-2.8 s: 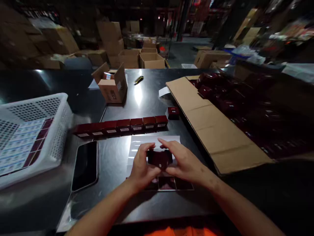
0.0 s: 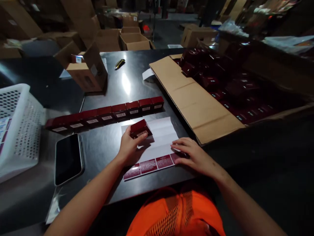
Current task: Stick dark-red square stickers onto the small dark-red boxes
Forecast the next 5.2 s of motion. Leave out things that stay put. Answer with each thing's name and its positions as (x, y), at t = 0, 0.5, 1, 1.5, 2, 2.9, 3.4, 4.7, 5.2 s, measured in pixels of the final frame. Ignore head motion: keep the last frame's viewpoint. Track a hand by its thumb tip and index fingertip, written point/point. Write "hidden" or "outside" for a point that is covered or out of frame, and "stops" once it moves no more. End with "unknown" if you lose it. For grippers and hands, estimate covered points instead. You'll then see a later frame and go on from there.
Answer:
small dark-red box: (140, 129) (153, 141) (138, 127) (135, 127) (135, 127) (140, 133) (142, 131) (140, 133) (139, 132)
dark-red square sticker: (132, 172) (132, 172) (132, 172) (132, 172) (134, 162) (159, 109) (153, 115) (148, 134) (146, 137)
left hand: (149, 133)/(141, 126) (156, 149)/(148, 136) (142, 129)/(139, 124) (144, 129)/(140, 123) (144, 130)/(140, 124) (147, 139)/(142, 128) (148, 142)/(141, 129) (145, 140)/(142, 130) (146, 140)/(143, 132)
right hand: (173, 163)/(168, 149) (177, 153)/(175, 147) (142, 172)/(140, 151) (139, 166)/(136, 155) (139, 162)/(137, 155) (162, 110)/(166, 111) (159, 116)/(161, 112) (154, 129)/(155, 127) (151, 132)/(152, 130)

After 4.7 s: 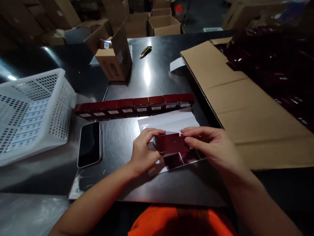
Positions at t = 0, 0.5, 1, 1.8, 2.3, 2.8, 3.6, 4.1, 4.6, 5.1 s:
small dark-red box: (167, 143) (167, 143) (166, 143) (160, 129) (164, 129) (166, 134) (160, 130) (165, 136) (174, 141) (175, 143)
white sticker backing sheet: (171, 136) (171, 136) (171, 136) (171, 136) (171, 136) (171, 136) (177, 141) (169, 142) stops
dark-red square sticker: (176, 144) (171, 145) (170, 145) (158, 127) (163, 128) (164, 131) (154, 128) hidden hidden hidden
dark-red square sticker: (173, 161) (173, 161) (173, 161) (173, 161) (173, 161) (173, 161) (174, 167) (203, 148) (188, 144) (181, 144)
left hand: (166, 146)/(165, 135) (169, 147)/(167, 137) (169, 147)/(167, 137) (166, 138)/(154, 126) (169, 139)/(158, 126) (171, 141)/(160, 127) (164, 134)/(156, 121) (165, 144)/(161, 127) (172, 148)/(166, 135) (172, 148)/(169, 138)
right hand: (185, 140)/(185, 135) (178, 141)/(178, 137) (177, 142)/(177, 137) (177, 169)/(173, 148) (180, 157)/(177, 151) (177, 157)/(177, 151) (182, 163)/(179, 163) (209, 144)/(209, 143) (192, 139)/(191, 138) (186, 143)/(186, 141)

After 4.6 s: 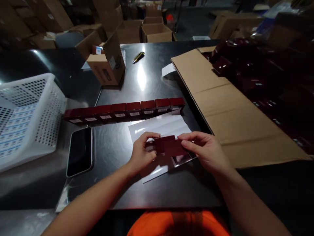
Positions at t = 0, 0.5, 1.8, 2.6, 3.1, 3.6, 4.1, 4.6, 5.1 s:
small dark-red box: (164, 145) (165, 147) (158, 143) (110, 125) (104, 123) stops
white sticker backing sheet: (162, 143) (162, 143) (162, 143) (162, 143) (163, 151) (150, 145) (151, 151) (159, 152) (154, 158)
dark-red square sticker: (175, 147) (170, 149) (166, 143) hidden hidden hidden hidden hidden hidden
dark-red square sticker: (182, 158) (182, 158) (182, 158) (182, 158) (182, 158) (167, 163) (168, 157) (169, 148) (168, 149)
left hand: (164, 151)/(158, 138) (164, 151)/(161, 141) (163, 153)/(153, 135) (113, 131)/(106, 120) (130, 140)/(122, 129) (156, 175)/(157, 153) (143, 165)/(150, 161) (161, 151)/(156, 158) (155, 149)/(149, 155)
right hand: (181, 142)/(181, 140) (176, 146)/(177, 143) (171, 162)/(172, 132) (167, 154)/(161, 139) (189, 144)/(180, 132) (174, 177)/(167, 161) (171, 160)/(164, 157) (177, 147)/(176, 143) (176, 148)/(175, 143)

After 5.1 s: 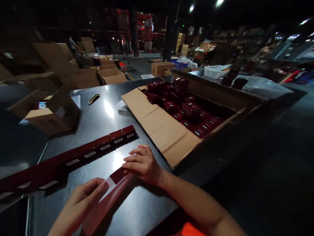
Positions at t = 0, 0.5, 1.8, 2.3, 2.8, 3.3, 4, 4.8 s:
small dark-red box: hidden hidden (122, 162) (111, 169) (119, 175) (116, 173) (117, 174) (115, 171)
white sticker backing sheet: (110, 191) (110, 193) (126, 179) stops
dark-red square sticker: (118, 175) (118, 182) hidden (145, 125) (144, 127) (143, 130) (137, 137) (148, 142)
left hand: (108, 181)/(107, 191) (112, 186)/(112, 190) (124, 182)/(95, 155) (116, 175)/(104, 160) (123, 185)/(111, 158) (115, 180)/(108, 166) (119, 185)/(106, 164) (116, 180)/(108, 165)
right hand: (123, 171)/(123, 166) (125, 174)/(122, 179) (128, 156)/(124, 143) (135, 149)/(141, 130) (117, 182)/(130, 142) (122, 184)/(131, 143) (117, 185)/(132, 143) (141, 149)/(141, 144)

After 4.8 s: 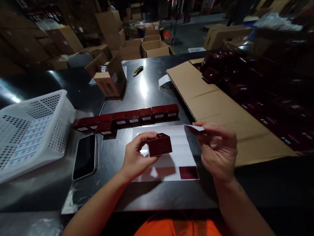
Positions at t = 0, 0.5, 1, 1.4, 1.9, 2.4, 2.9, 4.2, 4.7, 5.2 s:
small dark-red box: (159, 145) (164, 148) (165, 150) (165, 150) (165, 151) (165, 150) (165, 151) (165, 150) (166, 146) (168, 147)
dark-red square sticker: (195, 129) (173, 152) (171, 153) (170, 154) (170, 155) (170, 154) (169, 154) (167, 154) (162, 143) (165, 143)
left hand: (159, 153)/(155, 137) (161, 157)/(162, 142) (161, 159)/(162, 143) (162, 159)/(164, 144) (163, 159)/(164, 144) (162, 160)/(164, 144) (162, 160)/(163, 144) (165, 159)/(166, 146) (169, 154)/(159, 142) (174, 152)/(163, 145)
right hand: (199, 134)/(205, 128) (178, 150)/(189, 129) (174, 151)/(186, 134) (174, 152)/(185, 134) (174, 151)/(184, 134) (174, 151)/(184, 135) (173, 150)/(183, 136) (170, 151)/(183, 135) (191, 170)/(190, 160) (197, 173)/(192, 167)

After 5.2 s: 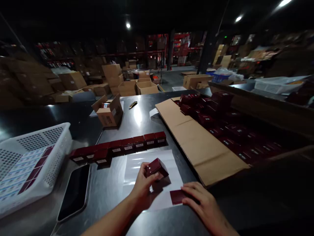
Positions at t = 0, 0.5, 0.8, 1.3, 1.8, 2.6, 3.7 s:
small dark-red box: (157, 170) (156, 171) (156, 171) (157, 173) (149, 162) (151, 170) (158, 173)
dark-red square sticker: (178, 197) (177, 196) (176, 196) (180, 211) (158, 130) (172, 156) (161, 173)
left hand: (161, 173)/(153, 169) (162, 177)/(153, 170) (163, 178)/(153, 170) (163, 178)/(153, 170) (143, 167)/(143, 152) (156, 178)/(150, 161) (158, 182)/(152, 168)
right hand: (184, 195)/(180, 190) (184, 196)/(183, 196) (183, 194)/(181, 190) (194, 209)/(186, 209) (152, 181)/(163, 137) (177, 157)/(179, 155) (166, 168)/(173, 157)

